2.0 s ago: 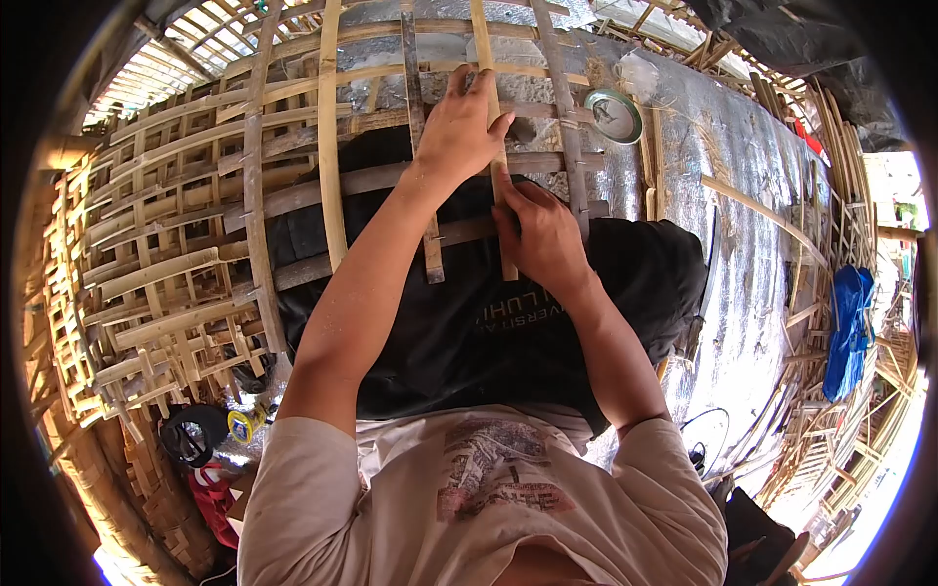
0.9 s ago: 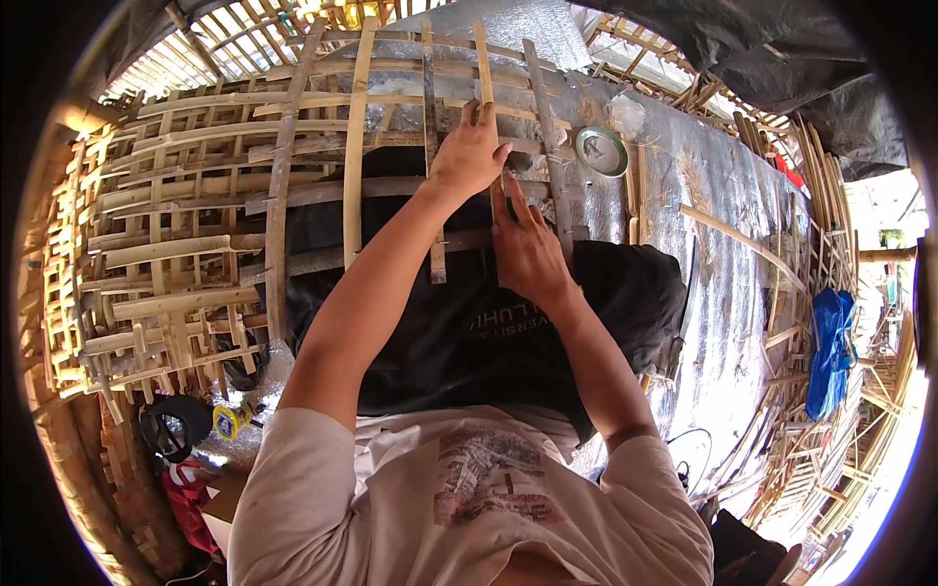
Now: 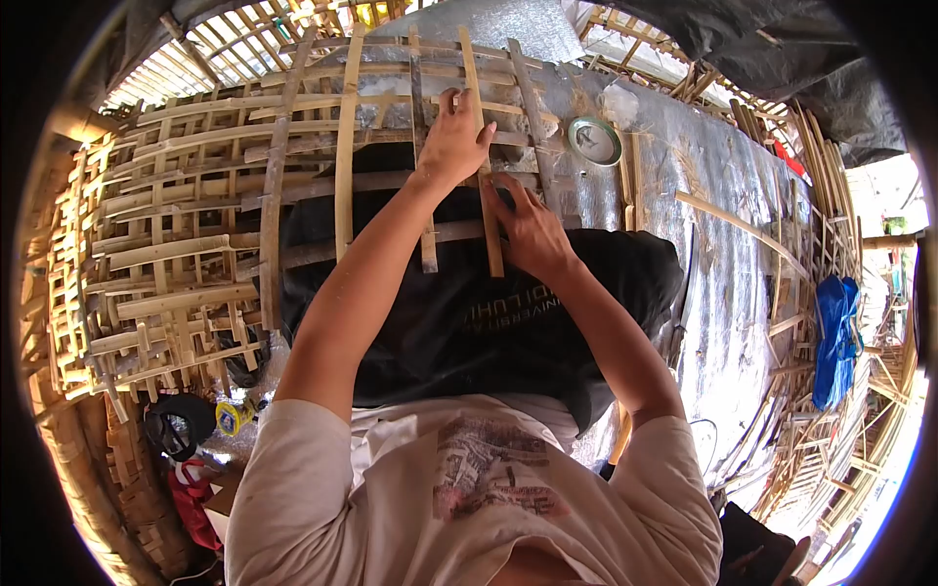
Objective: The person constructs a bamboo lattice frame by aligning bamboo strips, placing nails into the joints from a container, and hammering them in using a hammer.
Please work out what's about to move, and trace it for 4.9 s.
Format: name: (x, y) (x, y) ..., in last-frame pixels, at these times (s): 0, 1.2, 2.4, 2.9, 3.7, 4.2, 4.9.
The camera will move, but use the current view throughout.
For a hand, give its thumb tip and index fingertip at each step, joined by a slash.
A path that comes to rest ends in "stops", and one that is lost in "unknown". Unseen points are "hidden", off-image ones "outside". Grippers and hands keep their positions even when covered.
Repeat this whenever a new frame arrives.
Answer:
left hand: (491, 125)/(467, 91) (157, 239)/(141, 230) (213, 245)/(223, 241) (219, 236)/(229, 234) (192, 223)/(189, 213) (480, 65)/(468, 49) (474, 63)/(454, 59)
right hand: (504, 233)/(488, 183) (507, 214)/(488, 176) (509, 222)/(486, 175) (503, 222)/(475, 182) (507, 232)/(472, 185) (503, 227)/(473, 184) (500, 219)/(482, 185)

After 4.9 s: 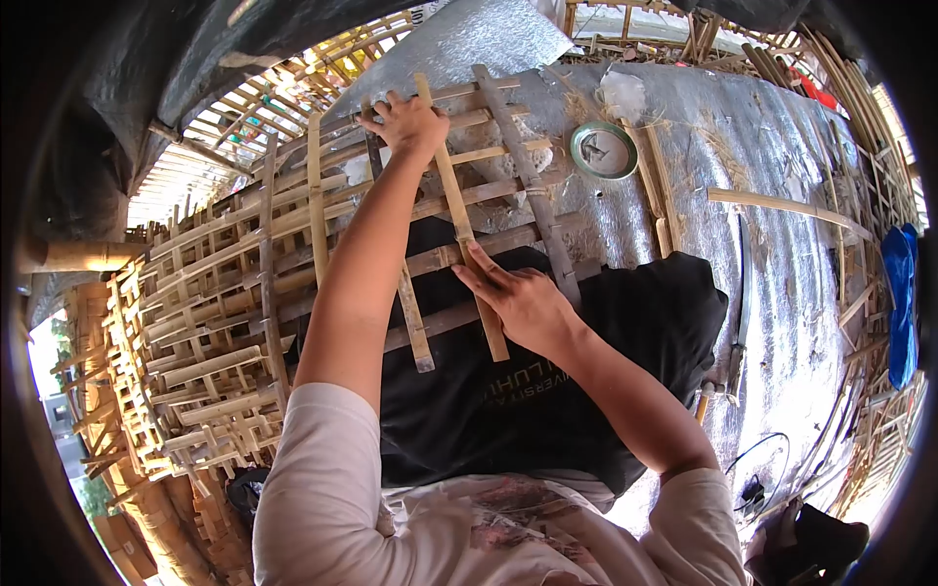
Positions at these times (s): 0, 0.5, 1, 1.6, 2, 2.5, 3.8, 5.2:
bamboo lattice frame: (393, 205) (393, 205) (393, 205) (393, 205) (393, 205) (392, 202) (398, 123) (512, 34)
left hand: (434, 111)/(415, 112) (434, 112)/(413, 112) (433, 106)/(411, 105) (238, 191)/(213, 181) (239, 287)/(250, 294) (267, 275)/(282, 293) (200, 137)/(254, 133) (191, 174)/(226, 148)
right hand: (493, 297)/(463, 269) (490, 298)/(463, 268) (492, 297)/(461, 266) (493, 294)/(464, 260) (489, 298)/(462, 263) (493, 295)/(461, 263) (535, 262)/(506, 200) (757, 305)/(698, 193)

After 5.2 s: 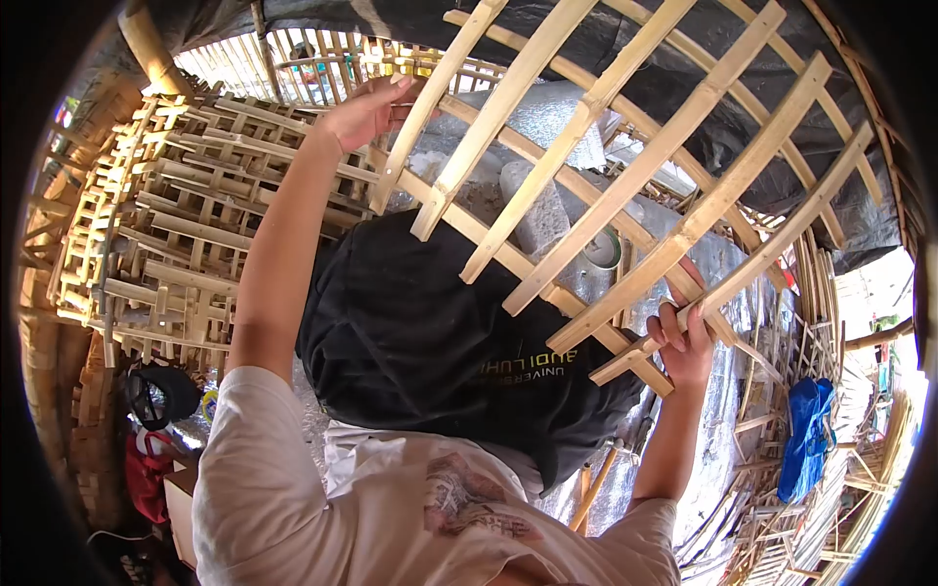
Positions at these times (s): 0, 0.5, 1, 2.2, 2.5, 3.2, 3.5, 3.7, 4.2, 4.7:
bamboo lattice frame: (623, 154) (578, 174) (561, 174) (523, 146) (508, 148) (498, 188) stops
left hand: (408, 74)/(426, 81) (396, 141)/(399, 141) (368, 146)/(368, 142) (401, 109)/(402, 111) (409, 96)/(407, 100) (434, 108)/(430, 112) (430, 110)/(428, 114) (430, 110)/(428, 113) (430, 105)/(428, 110) (422, 106)/(421, 111)
right hand: (701, 303)/(682, 261) (661, 305)/(639, 270) (668, 302)/(640, 268) (605, 218)/(605, 220) (576, 212)/(577, 219) (556, 239)/(576, 241) (539, 234)/(569, 224) (535, 235)/(565, 222) (524, 237)/(544, 228) (540, 230)/(545, 252)

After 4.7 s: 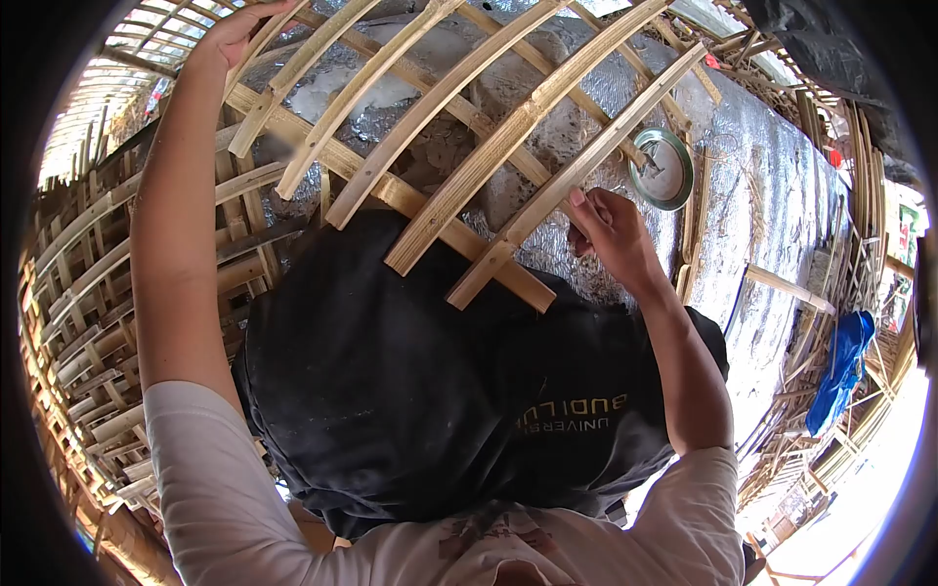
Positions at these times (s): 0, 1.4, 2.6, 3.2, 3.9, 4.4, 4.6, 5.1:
bamboo lattice frame: (460, 81) (451, 67) (460, 29) stops
left hand: (279, 6)/(288, 8) outside/(251, 6) outside/(339, 576) (493, 506)/(477, 491) (537, 193)/(540, 137) (539, 193)/(540, 137) (540, 192)/(540, 137) (540, 201)/(543, 139)
right hand: (565, 196)/(576, 225) (529, 233)/(543, 159) (509, 217)/(544, 138) (520, 247)/(550, 158) (528, 254)/(551, 157) (581, 223)/(605, 205) (586, 221)/(605, 210) (581, 214)/(600, 208)

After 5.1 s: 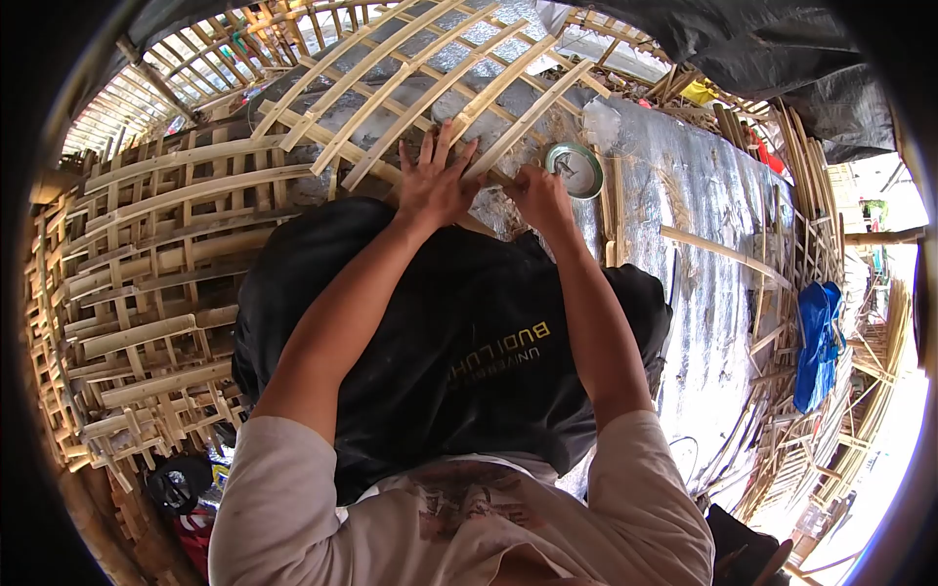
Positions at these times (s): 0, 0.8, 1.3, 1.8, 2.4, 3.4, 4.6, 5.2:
small metal nail: hidden hidden hidden hidden hidden hidden (501, 139) (490, 155)
right hand: (507, 190)/(520, 186) (506, 191)/(519, 187) (504, 191)/(516, 186) (506, 190)/(519, 185) (567, 178)/(579, 169) (580, 174)/(574, 170) (506, 140)/(511, 137) (490, 154)/(496, 152)

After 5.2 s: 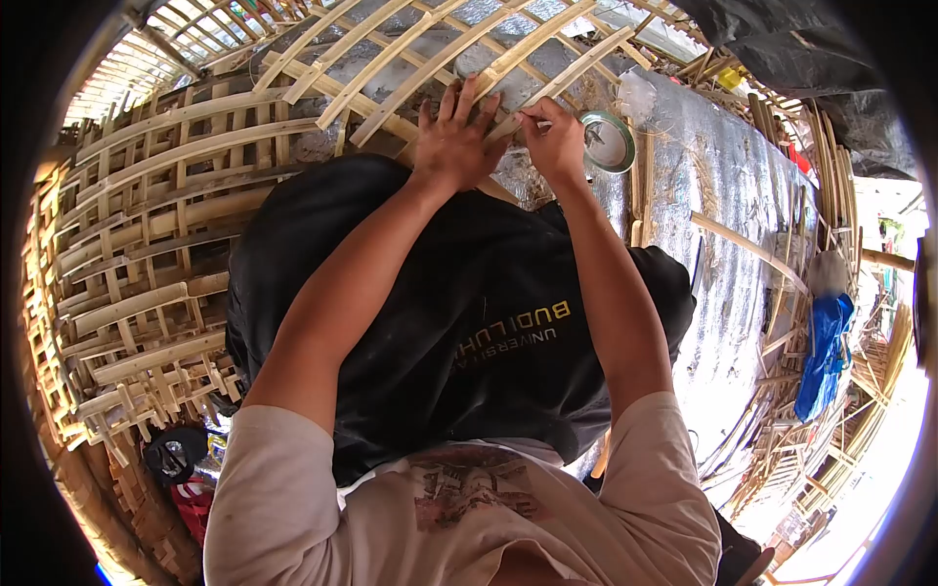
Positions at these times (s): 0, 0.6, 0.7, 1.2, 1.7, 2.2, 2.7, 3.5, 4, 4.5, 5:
left hand: (505, 138)/(494, 94) (503, 138)/(495, 93) (504, 139)/(496, 94) (506, 139)/(496, 93) (510, 140)/(508, 87) (514, 125)/(507, 104) (514, 122)/(507, 107) stops

